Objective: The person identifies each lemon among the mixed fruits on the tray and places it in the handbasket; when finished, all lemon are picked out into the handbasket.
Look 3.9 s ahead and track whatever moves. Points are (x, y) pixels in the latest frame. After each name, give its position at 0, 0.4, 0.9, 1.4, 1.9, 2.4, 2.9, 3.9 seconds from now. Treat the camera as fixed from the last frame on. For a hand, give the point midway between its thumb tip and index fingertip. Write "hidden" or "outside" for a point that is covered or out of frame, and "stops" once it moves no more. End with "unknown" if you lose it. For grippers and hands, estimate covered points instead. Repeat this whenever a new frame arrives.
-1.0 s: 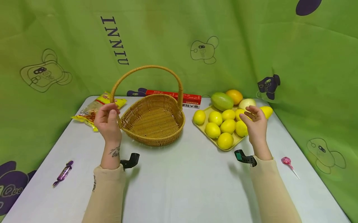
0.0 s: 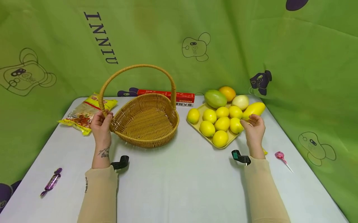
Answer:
yellow lemon: (237, 125) (236, 125) (236, 124) (239, 118) (205, 114) (159, 121) (143, 126) (135, 134)
right hand: (246, 118) (240, 122) (235, 123) (240, 115) (203, 112) (156, 120) (139, 122) (230, 102)

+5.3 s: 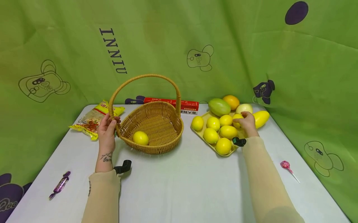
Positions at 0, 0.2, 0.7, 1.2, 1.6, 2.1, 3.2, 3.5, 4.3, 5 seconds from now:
yellow lemon: (238, 120) (237, 120) (240, 117) (213, 107) (169, 120) (165, 136) stops
yellow lemon: (223, 146) (223, 146) (223, 146) (223, 146) (223, 146) hidden (224, 146) (224, 147) (208, 130) (156, 138)
right hand: (239, 116) (238, 117) (242, 112) (215, 105) (171, 117) (180, 117) (224, 142) (223, 145) (206, 129) (154, 128)

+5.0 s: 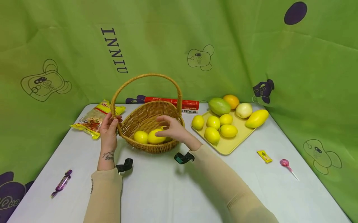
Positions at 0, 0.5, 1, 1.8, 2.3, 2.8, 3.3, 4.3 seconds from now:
yellow lemon: (228, 131) (228, 131) (228, 131) (228, 131) (228, 131) (229, 124) (202, 118) (161, 134)
right hand: (155, 127) (187, 119) (227, 116) (230, 126) (228, 130) (229, 122) (201, 116) (163, 122)

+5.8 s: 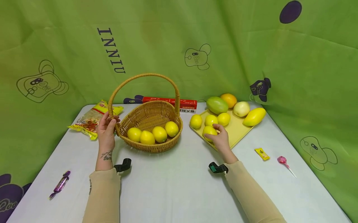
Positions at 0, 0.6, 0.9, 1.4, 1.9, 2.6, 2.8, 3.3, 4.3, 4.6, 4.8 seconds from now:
yellow lemon: (210, 133) (211, 128) (201, 122) (170, 112) (155, 113) (139, 123) stops
yellow lemon: (223, 119) (223, 119) (223, 119) (223, 119) (223, 119) (223, 119) (223, 119) (223, 119) (225, 117) (225, 112) (219, 109)
right hand: (209, 130) (212, 126) (202, 119) (170, 110) (155, 107) (177, 111) (196, 109) (229, 109) (225, 114) (226, 109) (219, 106)

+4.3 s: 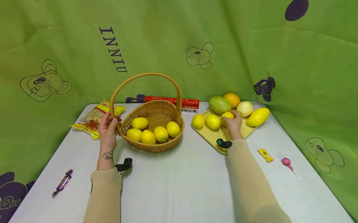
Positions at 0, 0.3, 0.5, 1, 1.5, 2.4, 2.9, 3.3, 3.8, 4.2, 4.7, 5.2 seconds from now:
yellow lemon: (227, 118) (227, 112) (221, 109) (192, 114) (161, 116) (157, 121) stops
yellow lemon: (213, 122) (213, 122) (213, 122) (213, 122) (213, 122) (213, 122) (213, 122) (213, 122) (212, 122) (214, 116) (191, 115) (164, 134)
right hand: (228, 114) (228, 108) (221, 106) (189, 110) (158, 111) (186, 104) (215, 106) (217, 113) (212, 117) (213, 112) (189, 111) (164, 124)

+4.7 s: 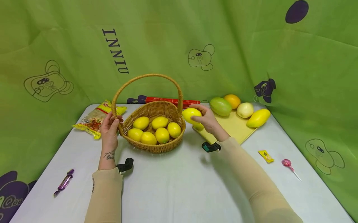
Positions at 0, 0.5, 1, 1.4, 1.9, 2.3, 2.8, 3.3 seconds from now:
yellow lemon: (192, 115) (165, 134) (166, 139) stops
yellow lemon: (198, 126) (198, 126) (198, 126) (198, 126) (198, 123) (199, 121) (202, 115) (194, 116)
right hand: (190, 112) (165, 124) (176, 113) (203, 103) (200, 114) (198, 118) (202, 113) (192, 113)

